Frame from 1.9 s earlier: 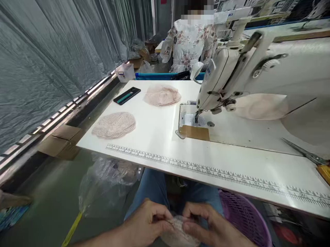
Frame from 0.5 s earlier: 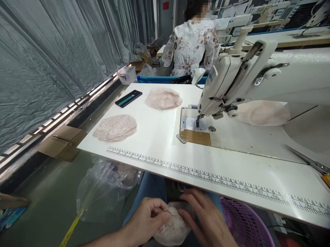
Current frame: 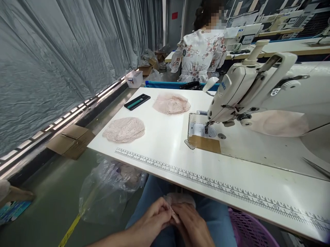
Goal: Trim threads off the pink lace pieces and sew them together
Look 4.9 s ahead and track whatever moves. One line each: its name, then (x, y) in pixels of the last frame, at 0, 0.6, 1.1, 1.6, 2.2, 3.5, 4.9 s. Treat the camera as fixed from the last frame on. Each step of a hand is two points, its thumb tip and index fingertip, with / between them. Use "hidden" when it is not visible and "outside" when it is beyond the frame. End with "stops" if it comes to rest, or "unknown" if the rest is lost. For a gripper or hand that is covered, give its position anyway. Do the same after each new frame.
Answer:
pink lace piece: (174, 213) (183, 225) (182, 240) outside outside outside outside
left hand: (176, 211)/(170, 215) (179, 230)/(173, 228) (175, 238)/(176, 243) outside (172, 243)/outside outside outside
right hand: (173, 215)/(167, 212) (191, 222)/(186, 234) (185, 237)/outside outside outside outside outside

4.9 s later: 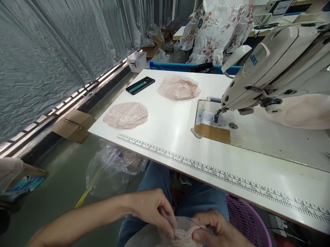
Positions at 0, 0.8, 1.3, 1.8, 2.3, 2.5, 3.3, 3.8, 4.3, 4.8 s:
pink lace piece: (183, 236) (177, 231) (181, 237) (179, 235) (181, 233) (179, 234) (177, 236) (178, 234) (179, 234) (177, 233)
left hand: (177, 244)/(178, 236) (166, 226)/(170, 220) outside/(169, 238) (174, 236)/(176, 236) outside/(175, 239) outside/(171, 238) outside/(172, 241) outside/(169, 242) (179, 244)/(170, 240) (177, 245)/(171, 237)

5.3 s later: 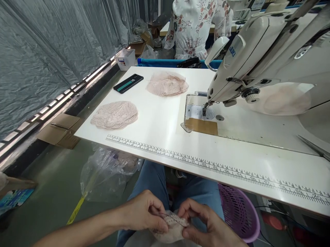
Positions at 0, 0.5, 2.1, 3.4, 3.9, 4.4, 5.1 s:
pink lace piece: (172, 228) (171, 228) (148, 129) (138, 109) stops
sheer pink mesh piece: hidden hidden (185, 168) (202, 216) (198, 230) (197, 226) (205, 235)
left hand: (171, 234)/(164, 231) (170, 232)/(163, 228) (157, 95)/(151, 106) (196, 211)/(203, 218) (209, 238)/(188, 223) (216, 242)/(196, 228) outside/(201, 235)
right hand: (181, 230)/(180, 221) (187, 230)/(186, 222) (223, 165)/(213, 173) (222, 222)/(222, 231) (262, 226)/(252, 222) (218, 230)/(208, 229) unknown

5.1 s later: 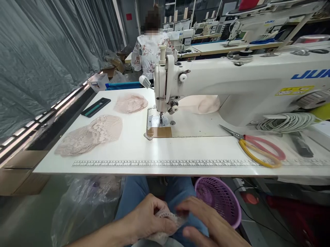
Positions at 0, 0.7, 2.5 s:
sheer pink mesh piece: (166, 225) (166, 226) (137, 152)
left hand: (182, 231)/(166, 227) (172, 235)/(156, 229) (153, 137)/(145, 135)

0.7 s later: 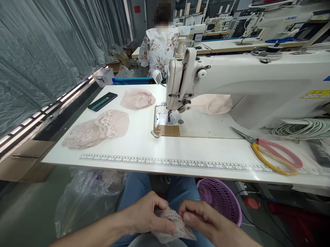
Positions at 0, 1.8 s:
sheer pink mesh piece: (173, 226) (145, 150)
left hand: (179, 236)/(162, 228) (162, 135)/(153, 133)
right hand: (181, 214)/(184, 226) (165, 132)/(173, 137)

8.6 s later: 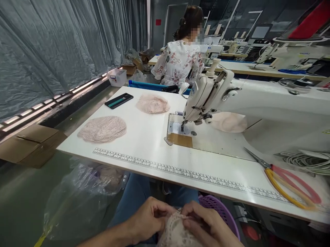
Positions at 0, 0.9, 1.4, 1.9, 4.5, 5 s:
pink lace piece: (176, 232) (174, 230) (170, 236) (164, 242) stops
left hand: (183, 227)/(185, 227) (168, 220)/(176, 238) (167, 239)/(169, 246) (162, 232)/(162, 240) (159, 233)/(156, 244) (156, 244)/outside

